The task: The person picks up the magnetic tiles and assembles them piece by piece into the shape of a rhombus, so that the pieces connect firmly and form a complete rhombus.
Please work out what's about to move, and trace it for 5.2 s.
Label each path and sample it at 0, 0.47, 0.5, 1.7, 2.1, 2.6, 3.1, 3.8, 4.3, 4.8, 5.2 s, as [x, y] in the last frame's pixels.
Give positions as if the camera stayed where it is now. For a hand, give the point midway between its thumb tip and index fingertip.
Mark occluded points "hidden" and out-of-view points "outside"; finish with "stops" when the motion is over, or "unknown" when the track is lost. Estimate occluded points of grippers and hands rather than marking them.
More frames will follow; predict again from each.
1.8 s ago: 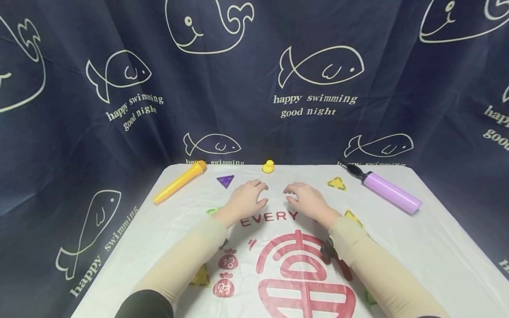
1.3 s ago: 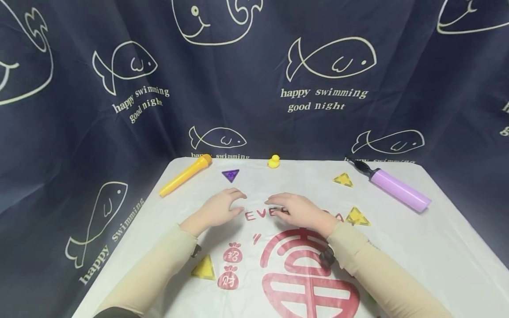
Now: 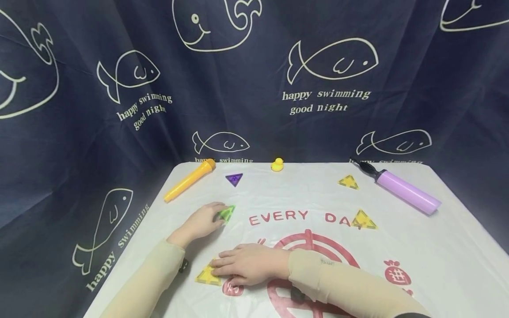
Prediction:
green triangular magnetic tile: [227, 213] [227, 212] [227, 212] [228, 212] [228, 212] [235, 211] [253, 207] [267, 204] [270, 204] [273, 204] [275, 205]
yellow triangular magnetic tile: [208, 275] [239, 252] [241, 250] [285, 215] [286, 213] [287, 211] [288, 208] stops
left hand: [230, 215] [232, 215] [232, 215] [231, 215] [230, 217] [238, 215] [257, 211] [272, 208] [274, 208] stops
right hand: [224, 280] [253, 259] [255, 257] [295, 226] [296, 225] [297, 222] [296, 219] [296, 210] stops

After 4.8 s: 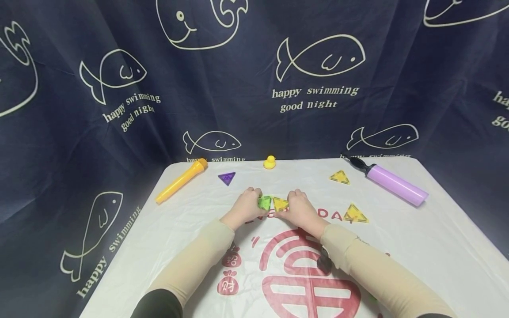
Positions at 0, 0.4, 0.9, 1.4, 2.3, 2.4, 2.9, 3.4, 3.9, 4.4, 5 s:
green triangular magnetic tile: [266, 202] [267, 203] [269, 202] [271, 200] [271, 202] [271, 202] [271, 200] [270, 196] stops
left hand: [269, 206] [270, 205] [274, 201] [278, 200] [278, 201] [278, 201] [262, 200] [250, 198] [239, 189] [229, 180] [226, 181]

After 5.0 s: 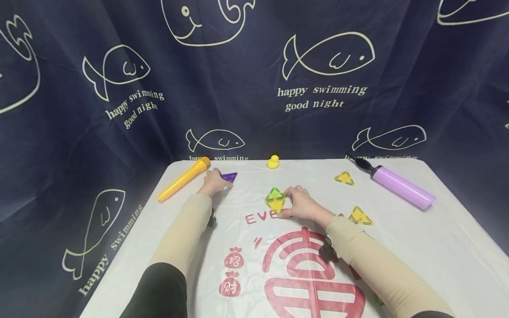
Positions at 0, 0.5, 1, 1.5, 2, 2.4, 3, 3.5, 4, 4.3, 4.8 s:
purple triangular magnetic tile: [230, 178] [232, 183] [239, 191] [252, 200] [259, 202] [263, 201] [265, 201] [267, 199] stops
left hand: [229, 180] [232, 185] [238, 190] [252, 200] [264, 204] [269, 203] [272, 201] stops

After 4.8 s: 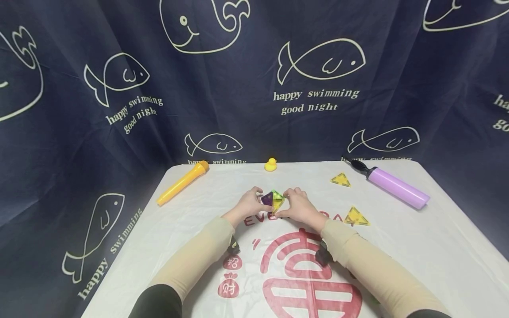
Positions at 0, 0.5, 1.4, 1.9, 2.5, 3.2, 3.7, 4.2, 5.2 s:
green triangular magnetic tile: [278, 196] [278, 196] [254, 197] [245, 198] stops
yellow triangular magnetic tile: [278, 205] [277, 205] [255, 206] [246, 207] stops
purple triangular magnetic tile: [267, 200] [267, 201] [246, 203] [238, 204] [235, 204] [235, 204] [239, 209] [234, 206] [234, 206]
yellow triangular magnetic tile: [355, 216] [355, 216] [355, 219] [353, 217] [324, 215] [293, 217] stops
left hand: [273, 200] [277, 202] [255, 207] [246, 208] [244, 209] [243, 205] [253, 207] [286, 218] [296, 234]
right hand: [285, 206] [305, 208] [353, 222] [362, 230] [333, 228] [302, 230] [311, 226] [336, 235] [377, 281]

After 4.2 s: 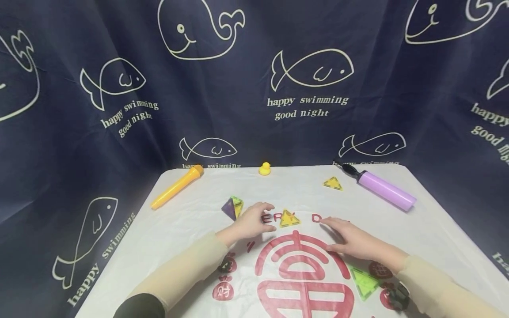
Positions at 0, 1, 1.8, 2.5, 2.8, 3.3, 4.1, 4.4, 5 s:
green triangular magnetic tile: [364, 283] [364, 283] [345, 260] [327, 232] [317, 220] [307, 211] [295, 207] stops
left hand: [280, 220] [289, 236] [289, 235] unknown
right hand: [328, 235] [367, 279] [346, 260] [329, 234] [322, 220] [315, 209] [305, 206] [302, 209] [302, 211]

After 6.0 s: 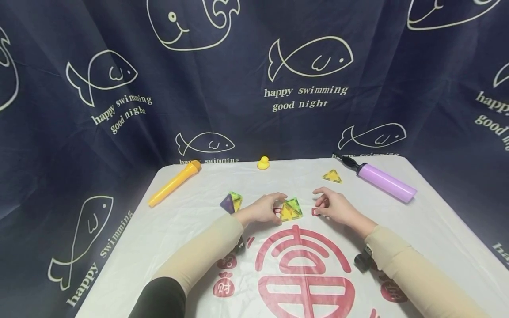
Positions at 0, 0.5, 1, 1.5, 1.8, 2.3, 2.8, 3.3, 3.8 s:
green triangular magnetic tile: [294, 206] [294, 206] [293, 205] [289, 203] [287, 202] stops
yellow triangular magnetic tile: [332, 177] [331, 176] [330, 176] [330, 178] [328, 186] [320, 202] [318, 209] stops
right hand: [320, 202] [339, 182] [338, 182] [338, 186] [336, 194] [330, 211] [326, 213] [322, 209] [322, 209]

